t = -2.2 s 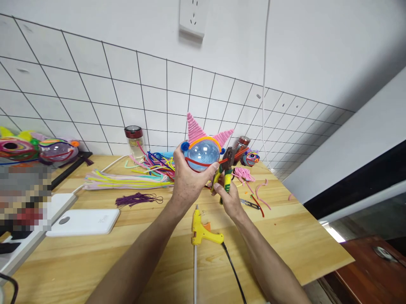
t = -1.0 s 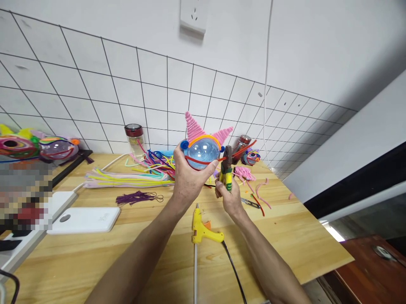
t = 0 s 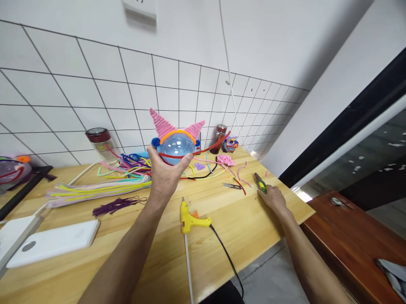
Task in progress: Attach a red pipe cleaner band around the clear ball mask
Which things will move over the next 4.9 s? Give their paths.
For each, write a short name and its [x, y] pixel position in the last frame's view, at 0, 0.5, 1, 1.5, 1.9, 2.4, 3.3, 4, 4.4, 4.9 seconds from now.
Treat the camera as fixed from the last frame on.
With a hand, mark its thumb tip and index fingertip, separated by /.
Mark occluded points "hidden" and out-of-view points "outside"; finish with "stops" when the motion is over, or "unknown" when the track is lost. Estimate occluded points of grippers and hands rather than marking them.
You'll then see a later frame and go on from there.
clear ball mask with pink ears: [176, 148] [180, 149] [182, 150] [184, 149] [184, 150] [185, 150] [184, 152] [185, 152] [182, 151] [177, 148]
red pipe cleaner band: [178, 156] [182, 157] [185, 159] [187, 160] [186, 158] [188, 161] [186, 159] [188, 162] [184, 157] [178, 153]
short red pipe cleaner piece: [218, 142] [224, 146] hidden hidden hidden hidden [206, 171] [202, 175] [212, 170] [242, 189]
left hand: [190, 154]/[164, 143] [193, 155]/[169, 145] [196, 157]/[168, 141] [196, 158]/[169, 141] [195, 156]/[170, 143] [198, 159]/[169, 139] [195, 157]/[169, 143] [196, 160]/[171, 141] [192, 155]/[170, 146] [186, 151]/[167, 148]
right hand: [259, 188]/[264, 190] [216, 159]/[213, 154] [209, 153]/[209, 158] [206, 152]/[206, 157] [211, 153]/[212, 158] [210, 156]/[210, 159] [205, 153]/[207, 159] [203, 159]/[204, 162] [209, 158]/[210, 161] [224, 169]/[222, 171]

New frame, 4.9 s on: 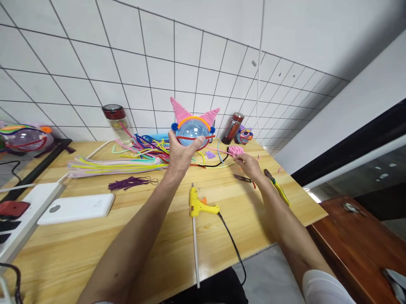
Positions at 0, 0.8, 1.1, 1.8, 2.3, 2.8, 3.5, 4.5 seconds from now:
clear ball mask with pink ears: [193, 133] [197, 140] [199, 138] [204, 140] [205, 140] [208, 138] [210, 137] [203, 140]
red pipe cleaner band: [194, 139] [199, 142] [202, 141] [205, 145] [207, 144] [209, 144] [212, 142] [205, 141]
left hand: [203, 137]/[183, 131] [203, 140]/[188, 137] [204, 139]/[190, 135] [209, 142]/[195, 138] [212, 142]/[197, 134] unknown
right hand: [236, 161]/[234, 163] [234, 149]/[233, 149] [224, 140]/[224, 140] [219, 142]/[223, 142] [219, 143]/[223, 143] [221, 143]/[224, 141] [223, 141]/[226, 139] [220, 142]/[221, 142]

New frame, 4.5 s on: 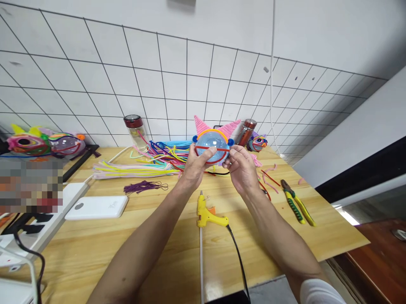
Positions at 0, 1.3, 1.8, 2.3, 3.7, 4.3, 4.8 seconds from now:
clear ball mask with pink ears: [212, 147] [219, 144] [222, 143] [223, 144] [222, 146] [218, 147] [213, 142]
red pipe cleaner band: [214, 149] [220, 149] [224, 148] [224, 150] [223, 152] [219, 152] [216, 143]
left hand: [217, 146]/[204, 140] [204, 138]/[206, 140] [210, 140]/[210, 132] [208, 140]/[209, 134] [214, 147]/[211, 134] [223, 158]/[207, 141] [222, 153]/[203, 138]
right hand: [228, 149]/[230, 149] [230, 149]/[235, 146] [235, 147]/[241, 149] [236, 148]/[240, 146] [237, 147]/[241, 150] [233, 147]/[236, 148] [243, 147]/[240, 150]

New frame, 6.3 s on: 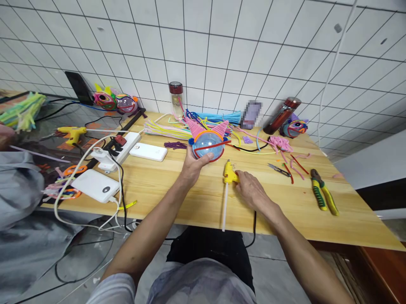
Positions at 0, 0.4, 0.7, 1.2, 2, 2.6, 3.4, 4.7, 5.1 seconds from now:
clear ball mask with pink ears: [208, 146] [203, 145] [199, 144] [203, 145] [205, 147] [206, 149] [210, 148] stops
yellow hot glue gun: [230, 175] [260, 159] [248, 153] [250, 155] [231, 172] [236, 170] [240, 169] stops
red pipe cleaner band: [211, 146] [203, 148] [198, 147] [202, 150] [211, 152] [212, 151] [215, 148] [217, 150] [217, 150]
left hand: [213, 154]/[199, 138] [206, 154]/[197, 141] [202, 151]/[195, 140] [206, 155]/[197, 142] [216, 158]/[194, 142] [216, 158]/[197, 143] [210, 153]/[199, 143] [213, 154]/[201, 144] [213, 154]/[200, 144]
right hand: [241, 184]/[235, 174] [256, 170]/[248, 166] [249, 161]/[235, 160] [251, 164]/[239, 163] [228, 181]/[224, 177] [232, 179]/[229, 177] [235, 180]/[231, 178] [234, 179]/[232, 182] [234, 179]/[233, 182]

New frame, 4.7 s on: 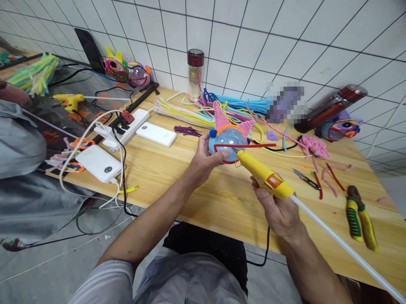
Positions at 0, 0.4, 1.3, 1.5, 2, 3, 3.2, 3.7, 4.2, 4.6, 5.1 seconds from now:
yellow hot glue gun: [265, 176] [265, 176] [266, 175] [267, 175] [267, 176] [275, 177] [275, 177] [275, 177] [276, 177] [281, 177] [284, 174]
red pipe cleaner band: [237, 146] [237, 146] [237, 147] [238, 147] [238, 147] [234, 144] [233, 145] [233, 144] [232, 143] [230, 142] [226, 140]
left hand: [231, 151]/[216, 134] [231, 151]/[216, 134] [231, 152]/[216, 134] [231, 151]/[216, 135] [231, 151]/[216, 135] [227, 150]/[217, 134] [226, 150]/[216, 136] [226, 150]/[218, 134] [226, 150]/[218, 131] [225, 149]/[217, 128] [220, 147]/[217, 126]
right hand: [254, 187]/[249, 189] [255, 187]/[251, 189] [256, 187]/[251, 189] [256, 187]/[251, 189] [257, 187]/[252, 188] [264, 188]/[256, 185] [264, 187]/[256, 185] [265, 186]/[257, 187] [269, 187]/[259, 189] [272, 187]/[259, 184] [276, 186]/[260, 181]

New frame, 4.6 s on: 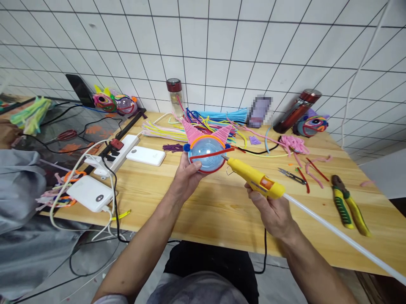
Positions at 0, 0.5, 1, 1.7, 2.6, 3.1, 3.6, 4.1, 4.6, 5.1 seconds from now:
clear ball mask with pink ears: [206, 155] [204, 153] [204, 153] [203, 153] [204, 153] [197, 149] [207, 154] [211, 158] stops
yellow hot glue gun: [256, 179] [260, 176] [260, 175] [259, 176] [261, 176] [255, 173] [236, 181] stops
red pipe cleaner band: [209, 155] [205, 153] [204, 154] [203, 154] [205, 154] [199, 147] [211, 154] [214, 162] [214, 164] [214, 166]
left hand: [204, 161]/[198, 143] [198, 161]/[197, 142] [196, 161]/[198, 145] [195, 161]/[197, 145] [196, 161]/[198, 145] [193, 157]/[190, 143] [204, 163]/[195, 149] [208, 167]/[197, 150] [208, 170]/[198, 150] [208, 171]/[198, 150]
right hand: [249, 190]/[241, 189] [252, 188]/[242, 186] [252, 187]/[243, 187] [252, 186]/[243, 187] [254, 188]/[244, 185] [252, 180]/[255, 173] [249, 168]/[250, 156] [230, 157]/[236, 162] [233, 160]/[237, 165] [234, 161]/[238, 164]

